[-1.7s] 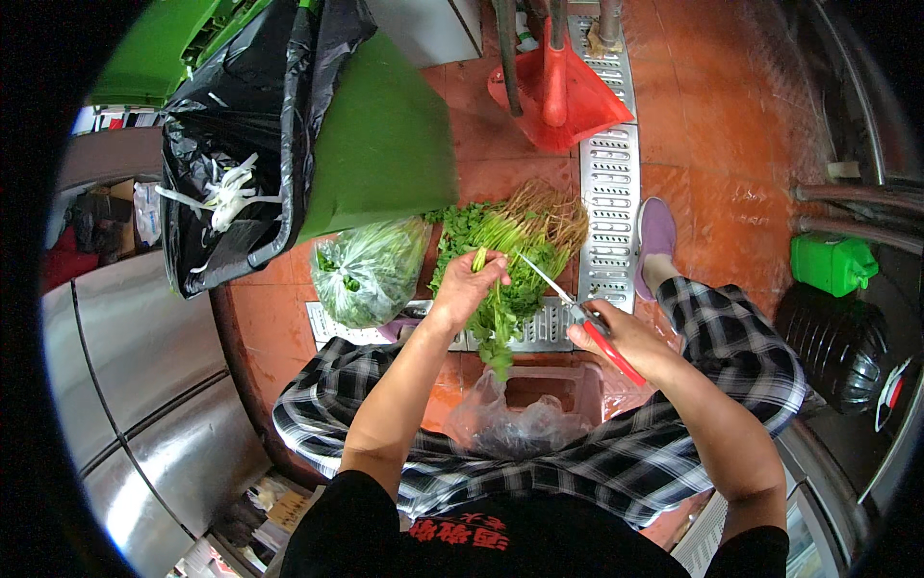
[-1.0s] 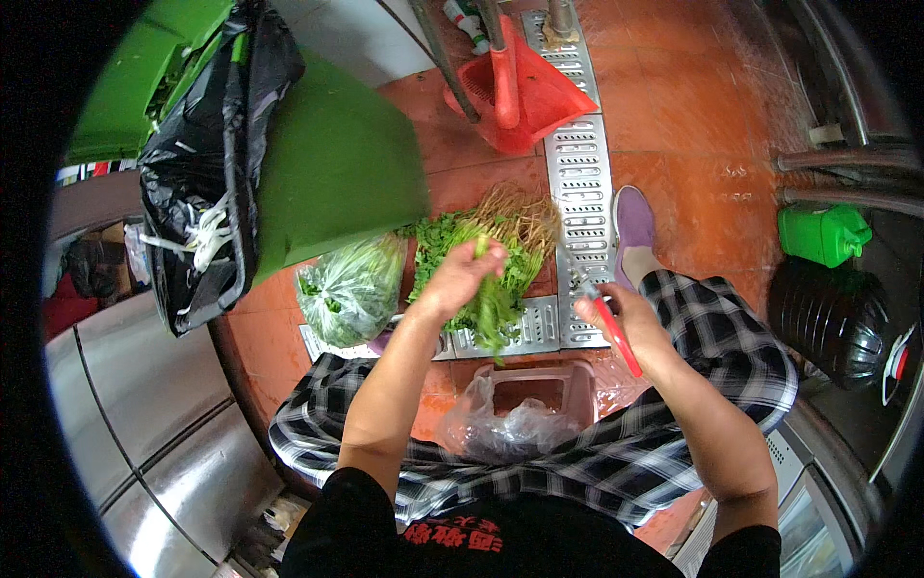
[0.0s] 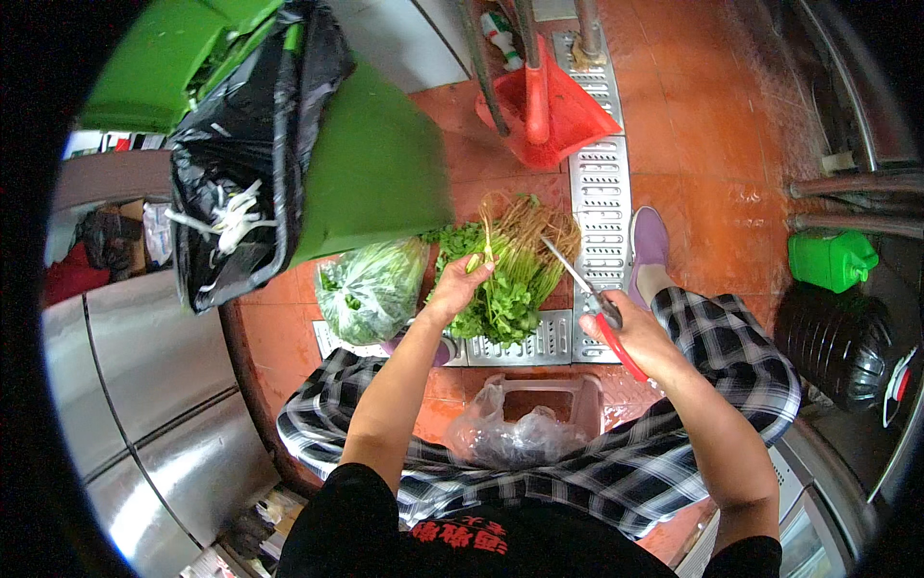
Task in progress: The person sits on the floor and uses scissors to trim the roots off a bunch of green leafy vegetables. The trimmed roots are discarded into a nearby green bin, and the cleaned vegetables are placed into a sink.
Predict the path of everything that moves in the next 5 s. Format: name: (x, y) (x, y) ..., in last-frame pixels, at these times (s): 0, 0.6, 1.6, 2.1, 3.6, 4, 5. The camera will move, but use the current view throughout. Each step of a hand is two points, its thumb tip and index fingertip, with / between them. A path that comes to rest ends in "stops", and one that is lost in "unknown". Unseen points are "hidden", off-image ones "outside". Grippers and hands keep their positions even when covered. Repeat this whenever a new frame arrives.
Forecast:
red-handled scissors: (595, 303) (581, 311) (656, 266) (622, 279) (596, 306) (615, 302) (605, 293)
bunch of leafy greens: (491, 296) (481, 312) (473, 322) (495, 305) (501, 323) (501, 319) (490, 307)
left hand: (493, 265)/(495, 260) (502, 255)/(506, 256) (497, 280)/(495, 279) (522, 278)/(513, 278) (525, 262)/(529, 274) (516, 259)/(522, 266) (498, 281)/(489, 263)
right hand: (582, 326)/(602, 305) (572, 335)/(576, 309) (636, 271)/(645, 270) (604, 289)/(624, 285) (589, 329)/(590, 305) (605, 308)/(613, 295) (584, 306)/(604, 294)

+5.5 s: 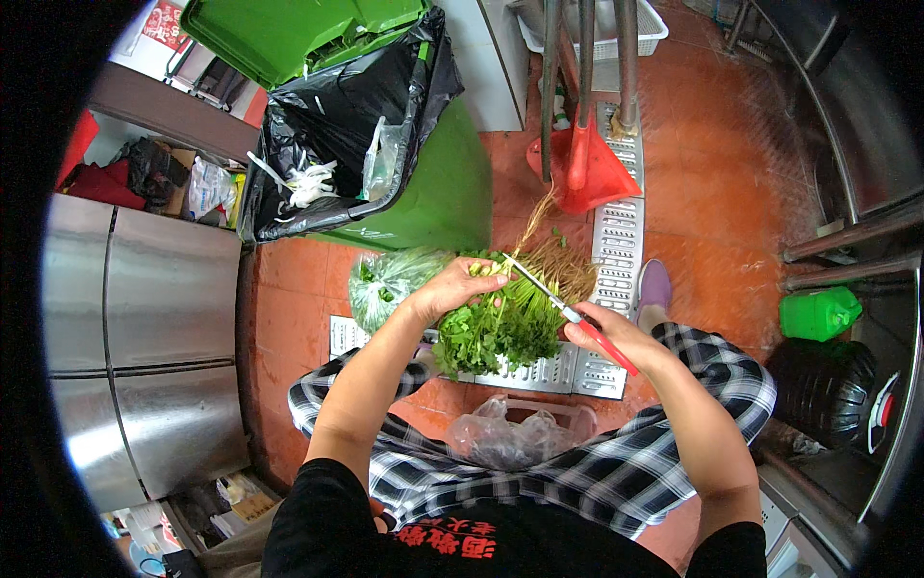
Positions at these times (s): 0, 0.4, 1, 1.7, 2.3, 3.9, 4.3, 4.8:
red-handled scissors: (570, 314) (582, 315) (600, 303) (603, 306) (588, 318) (600, 301) (636, 301) (657, 282)
bunch of leafy greens: (472, 318) (472, 311) (475, 307) (466, 312) (491, 300) hidden hidden hidden
left hand: (508, 280)/(513, 278) (517, 279)/(521, 277) (510, 274)/(510, 266) (496, 284)/(484, 287) (527, 275)/(529, 259) unknown
right hand: (565, 328)/(569, 319) (577, 327)/(575, 318) (587, 308)/(599, 312) (589, 322)/(609, 317) (578, 328)/(591, 322) (608, 314)/(621, 314) (625, 298)/(635, 303) (647, 292)/(664, 283)

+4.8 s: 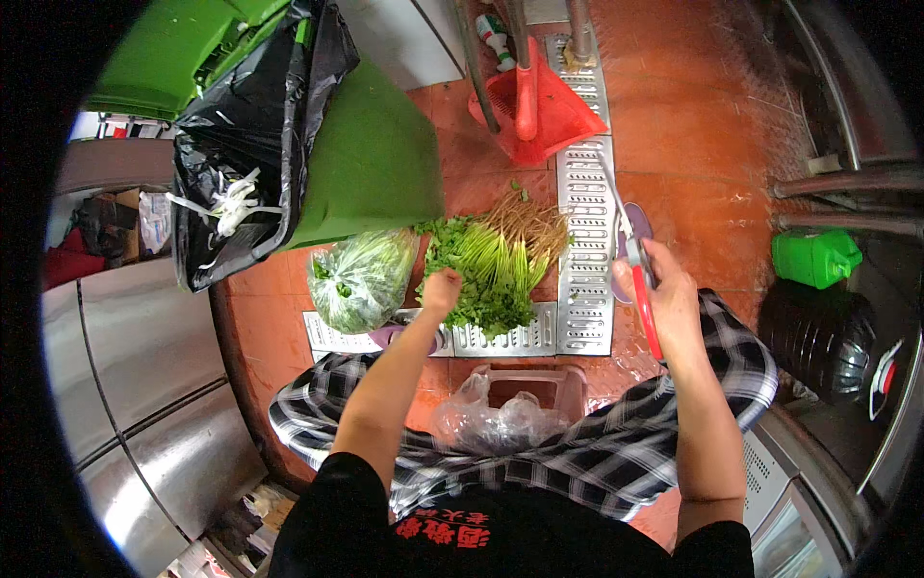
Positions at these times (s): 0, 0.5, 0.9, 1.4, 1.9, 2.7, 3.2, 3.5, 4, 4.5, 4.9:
red-handled scissors: (632, 253) (592, 255) (577, 262) (547, 286) (556, 292) (593, 279) (588, 282) (596, 274) (598, 290) (598, 293) (596, 283)
bunch of leafy greens: hidden hidden (506, 277) (459, 272) (448, 304) (446, 290) (444, 292) (443, 292) (427, 290) (430, 295) (404, 264)
left hand: (459, 274)/(459, 274) (505, 251)/(493, 248) (506, 270)/(499, 259) (467, 228)/(470, 222) (469, 232)/(470, 232) (490, 209)/(514, 214) (497, 215)/(501, 227) (505, 221)/(526, 225) (493, 222)/(520, 234) (509, 240)/(530, 254) (508, 220)/(504, 222)
right hand: (619, 269)/(641, 250) (572, 272)/(597, 250) (564, 279)/(590, 260) (535, 309)/(558, 280) (545, 318)/(552, 287) (585, 304)/(588, 271) (579, 304)/(580, 277) (585, 299)/(587, 276) (589, 318)/(589, 287) (589, 325)/(591, 288) (585, 313)/(597, 278)

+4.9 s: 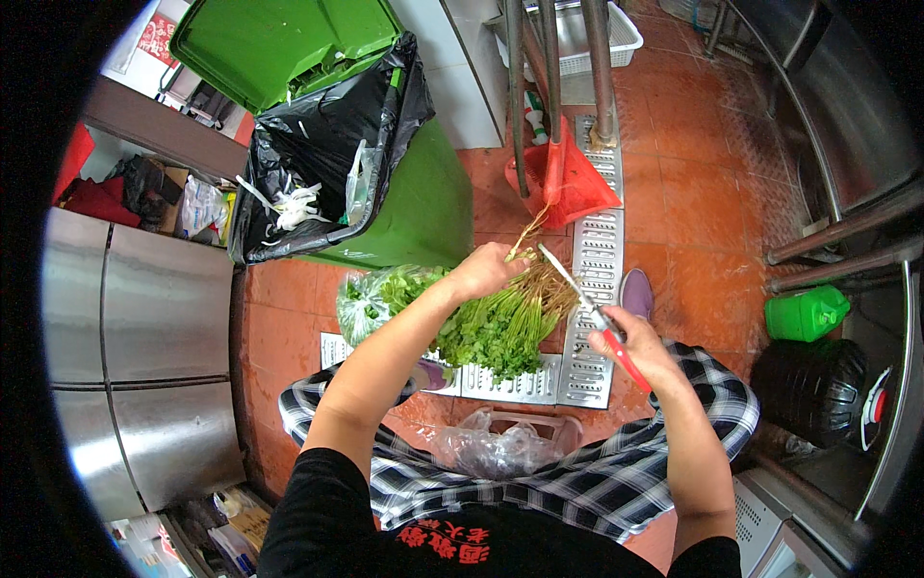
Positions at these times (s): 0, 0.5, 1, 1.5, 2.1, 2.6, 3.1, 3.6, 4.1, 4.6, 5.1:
red-handled scissors: (596, 316) (593, 323) (622, 305) (609, 312) (693, 280) (637, 271) (578, 273) (577, 260) (605, 244) (594, 249) (589, 251)
bunch of leafy greens: (439, 290) (463, 285) (474, 203) hidden hidden hidden hidden hidden hidden hidden hidden
bunch of leafy greens: hidden hidden hidden hidden hidden (526, 335) (515, 308) (530, 338) (534, 332) (527, 330) (526, 328)
left hand: (530, 265)/(525, 268) (549, 276)/(531, 273) (554, 243)/(565, 229) unknown
right hand: (586, 337)/(597, 316) (585, 340)/(589, 328) (620, 273)/(613, 281) (626, 280)/(630, 285) (676, 280)/(674, 276) (617, 285)/(628, 274) (554, 291)/(574, 271) (552, 281)/(565, 257) (572, 272)/(586, 242) stops

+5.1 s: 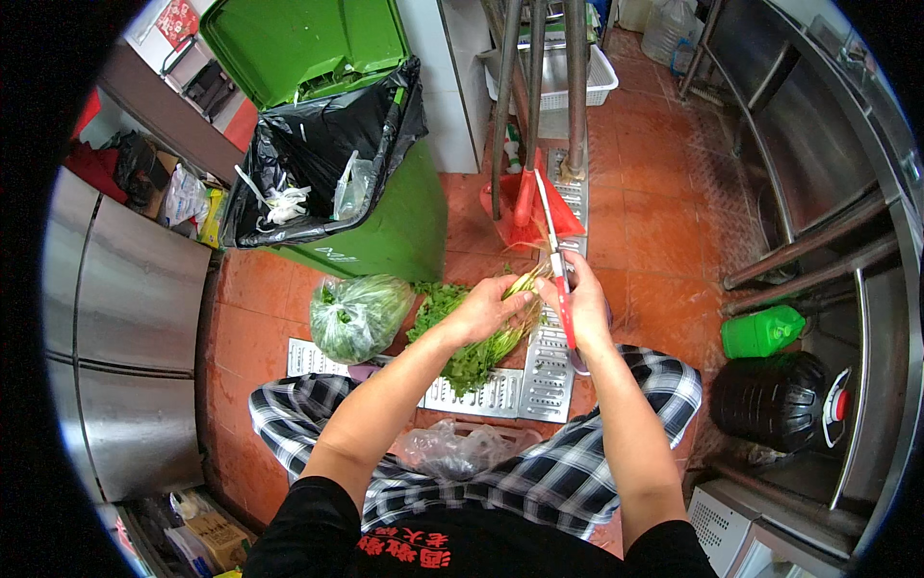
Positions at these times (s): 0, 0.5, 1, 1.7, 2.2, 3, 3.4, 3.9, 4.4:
red-handled scissors: (557, 264) (543, 310) (550, 304) (555, 300) (553, 295) (550, 289) (576, 284) (644, 289) (591, 276)
bunch of leafy greens: (498, 329) (438, 296) (447, 297) (450, 297) (456, 295) (514, 258) hidden hidden hidden
left hand: (528, 288)/(532, 293) (483, 246)/(487, 256) (496, 252)/(498, 262) (502, 251)/(510, 261) (516, 264)/(520, 276) (578, 230)/(589, 211) unknown
right hand: (538, 281)/(556, 257) (538, 326)/(543, 296) (544, 319)/(548, 291) (547, 315)/(553, 293) unknown

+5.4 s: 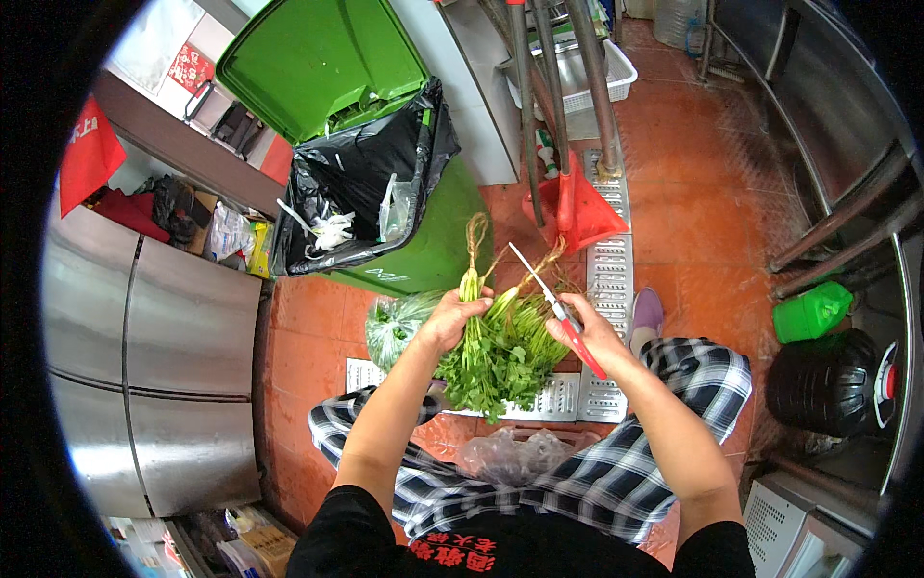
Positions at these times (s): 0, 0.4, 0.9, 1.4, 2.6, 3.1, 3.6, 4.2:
red-handled scissors: (560, 312) (563, 281) (632, 247) (660, 241) (625, 318) (628, 317) (658, 302) (624, 300)
bunch of leafy greens: (472, 344) (513, 360) (450, 361) (454, 347) (535, 317) (535, 319) (531, 386) (545, 364)
bunch of leafy greens: (505, 332) (544, 361) (551, 317) (579, 309) (567, 374) (567, 374) (567, 374) (566, 358)
left hand: (490, 303)/(493, 293) (532, 337)/(536, 324) (480, 317)/(480, 314) (470, 315)/(458, 298) (579, 267)/(580, 276) (586, 267)/(586, 274) (563, 336)/(552, 331) (562, 339)/(556, 334)
right hand: (548, 325)/(564, 298) (548, 303)/(568, 271) (615, 257)/(643, 235) (633, 250)/(658, 227) (616, 327)/(622, 311) (619, 327)/(625, 314) (640, 297)/(642, 304) (608, 303)/(628, 294)

